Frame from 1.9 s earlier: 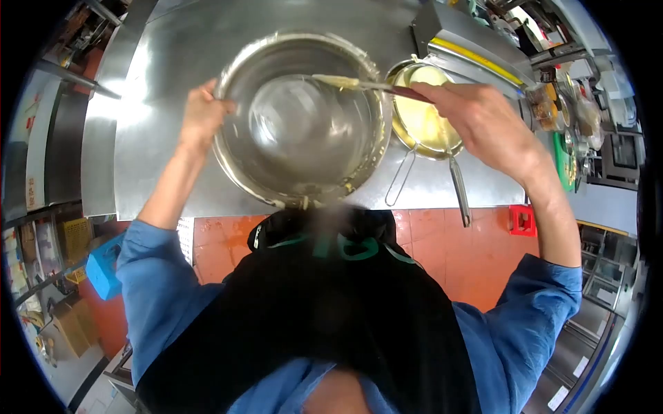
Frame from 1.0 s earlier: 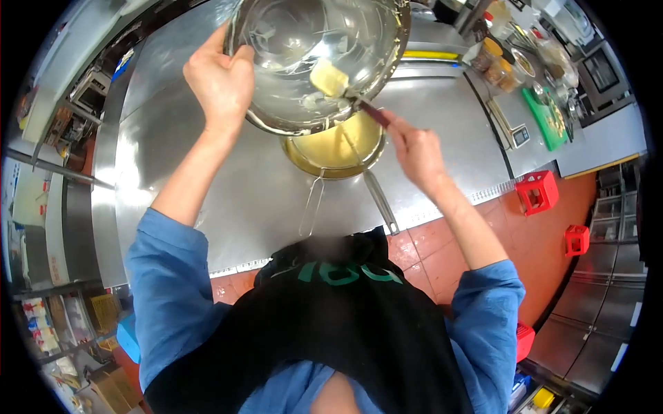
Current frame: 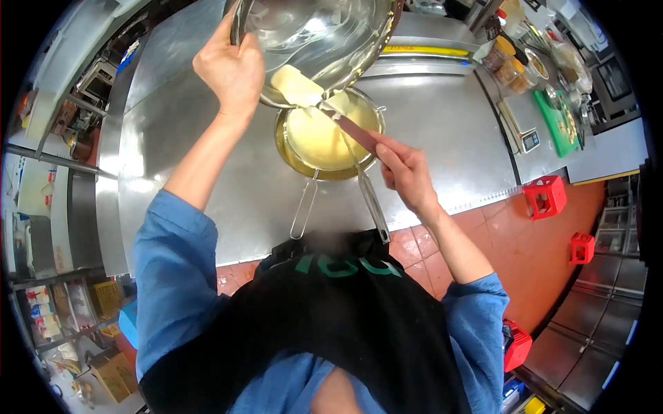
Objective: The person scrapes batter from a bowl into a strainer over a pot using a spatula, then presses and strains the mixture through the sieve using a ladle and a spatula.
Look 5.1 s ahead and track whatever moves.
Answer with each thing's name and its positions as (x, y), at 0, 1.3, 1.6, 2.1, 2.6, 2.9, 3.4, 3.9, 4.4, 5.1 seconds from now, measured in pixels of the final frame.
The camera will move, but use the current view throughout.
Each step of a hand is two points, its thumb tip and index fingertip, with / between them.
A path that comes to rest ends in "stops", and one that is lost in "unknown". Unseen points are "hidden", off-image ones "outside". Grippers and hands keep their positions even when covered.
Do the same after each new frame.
large steel mixing bowl: (314, 29) (215, 140) stops
spatula with maroon handle: (340, 118) (389, 132) (245, 131) (242, 142) (271, 144) (277, 146) (289, 139) stops
long steel ladle: (358, 166) (358, 166) (358, 166) (358, 166) (354, 158) (365, 154) (355, 167) (372, 156) (378, 168) (380, 160)
left hand: (244, 31)/(240, 7) (188, 176)/(181, 177) (164, 196)/(175, 197) (251, 179)/(268, 184) (275, 177)/(283, 179) (278, 175)/(283, 176) (288, 164)/(292, 166) (288, 166)/(294, 168) (286, 163)/(292, 165) (286, 164)/(290, 163)
right hand: (379, 147)/(369, 136) (407, 172)/(407, 181) (283, 157)/(282, 178) (302, 211)/(305, 200) (361, 185)/(354, 197) (371, 212)/(382, 208) (373, 232)/(384, 213) (374, 215)/(387, 199) (383, 230)/(394, 212) (384, 221)/(395, 202)

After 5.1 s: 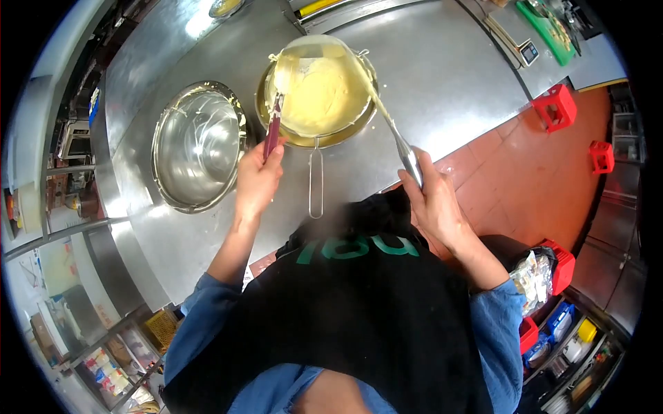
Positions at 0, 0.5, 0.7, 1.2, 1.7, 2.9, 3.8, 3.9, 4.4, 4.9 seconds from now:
long steel ladle: (382, 110) (371, 116) (381, 120) (372, 121) (384, 106) (384, 105) (385, 113) (391, 102) (397, 107) (381, 107)
left hand: (281, 146)/(286, 142) (282, 142)/(283, 138) (276, 139)/(282, 135) (273, 142)/(285, 139) (281, 144)/(293, 142) (271, 146)/(284, 143) (265, 144)/(276, 142) (266, 150)/(276, 148) (258, 156)/(261, 162) (261, 161)/(251, 153)
right hand: (406, 176)/(412, 152) (405, 185)/(410, 157) (415, 192)/(419, 164) (404, 191)/(409, 164) (408, 176)/(413, 149) (413, 175)/(416, 143) (420, 184)/(426, 149) (420, 173)/(426, 138) (424, 183)/(430, 148) (407, 176)/(414, 139)

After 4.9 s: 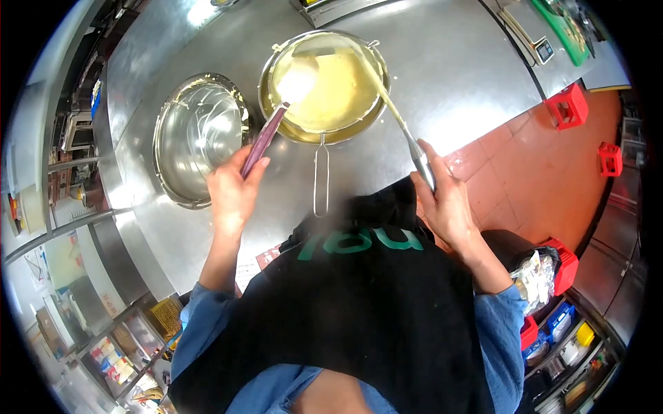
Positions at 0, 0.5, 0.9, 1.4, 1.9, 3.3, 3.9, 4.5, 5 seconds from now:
spatula with maroon handle: (278, 114) (283, 99) (277, 98) (268, 97) (273, 105) (217, 162) (217, 142) stops
long steel ladle: (392, 107) (376, 119) (397, 108) (376, 138) (393, 99) (355, 106) (339, 127) (316, 125) (307, 152)
left hand: (264, 160)/(253, 150) (270, 139)/(260, 128) (265, 141)/(254, 129) (262, 140)/(250, 132) (261, 154)/(251, 142) (201, 185)/(201, 181) (328, 162)/(338, 173) (322, 161)/(328, 174) (319, 161)/(323, 173)
right hand: (417, 179)/(426, 141) (410, 193)/(418, 154) (428, 183)/(435, 143) (420, 206)/(423, 169) (420, 169)/(426, 132) (416, 149)/(380, 122) (379, 178)/(362, 161) (357, 170)/(348, 161) (351, 202)/(336, 193)

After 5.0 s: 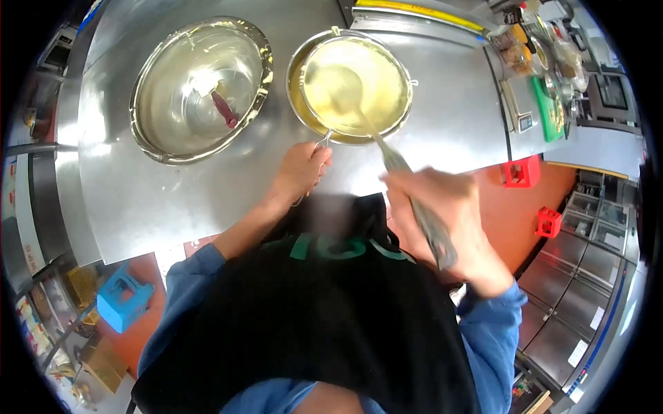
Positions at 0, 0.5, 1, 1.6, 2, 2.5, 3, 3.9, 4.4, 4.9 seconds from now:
long steel ladle: (379, 141) (420, 149) (430, 117) (435, 109) (425, 135) (409, 112) (400, 131) (417, 115) (410, 107) (426, 97)
mesh strainer with wire handle: (353, 87) (359, 71) (360, 80) (358, 79) (353, 72) (361, 52) (367, 52) (353, 65) (359, 54) (350, 57)
left hand: (327, 152)/(325, 166) (323, 138)/(318, 154) (323, 140)/(316, 156) (317, 137)/(310, 153) (314, 137)/(307, 152) (325, 118)/(319, 136) (332, 122)/(326, 139) (322, 130)/(317, 146) (324, 125)/(319, 141) (317, 131)/(313, 146)
right hand: (403, 200)/(401, 188) (448, 197)/(441, 185) (457, 143)/(445, 135) (458, 143)/(447, 133) (467, 167)/(446, 157) (427, 205)/(419, 181) (420, 200)/(403, 180) (425, 187)/(446, 151) (425, 171)/(442, 134) (430, 173)/(453, 136)

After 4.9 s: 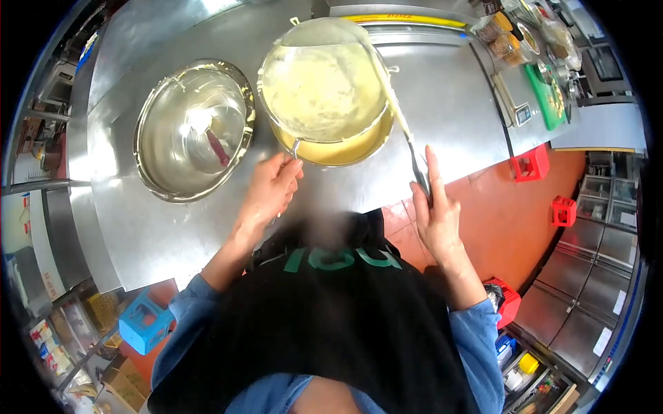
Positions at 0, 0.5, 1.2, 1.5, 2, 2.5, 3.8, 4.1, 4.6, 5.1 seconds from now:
long steel ladle: (398, 114) (376, 121) (413, 121) (395, 151) (410, 110) (397, 102) (415, 147) (416, 152) (426, 120) (411, 121)
mesh strainer with wire handle: (324, 84) (327, 86) (334, 89) (329, 90) (326, 90) (336, 91) (327, 103) (329, 103) (331, 101) (339, 99)
right hand: (412, 189)/(430, 150) (406, 192)/(417, 150) (479, 211)/(440, 141) (454, 188)/(437, 179) (468, 126)/(450, 125) (436, 119)/(420, 117) (458, 158)/(438, 155) (470, 163)/(448, 163) (466, 126)/(446, 126) (462, 130)/(439, 132)

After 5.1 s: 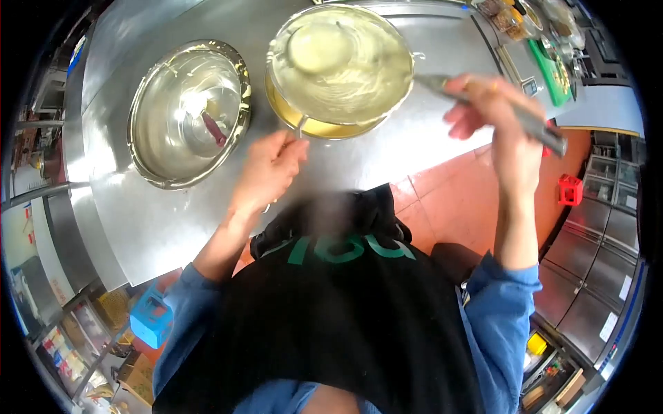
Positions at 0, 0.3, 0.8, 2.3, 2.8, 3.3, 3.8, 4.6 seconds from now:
long steel ladle: (423, 81) (409, 92) (444, 99) (400, 153) (419, 140) (428, 128) (424, 124) (441, 118)
mesh strainer with wire handle: (340, 66) (331, 65) (318, 48) (321, 42) (322, 47) (319, 53) (319, 55) (327, 72)
left hand: (304, 146)/(298, 162) (300, 142)/(296, 159) (294, 120)/(290, 141) (300, 121)/(298, 142) (302, 124)/(298, 142) (301, 128)/(296, 147) (302, 130)/(297, 149) (309, 143)/(305, 161)
right hand: (480, 89)/(454, 92) (478, 102)/(453, 102) (440, 204)/(432, 192) (438, 237)/(421, 235) (448, 229)/(432, 226) (444, 236)/(435, 230) (452, 228)/(433, 224) (480, 201)/(486, 174)

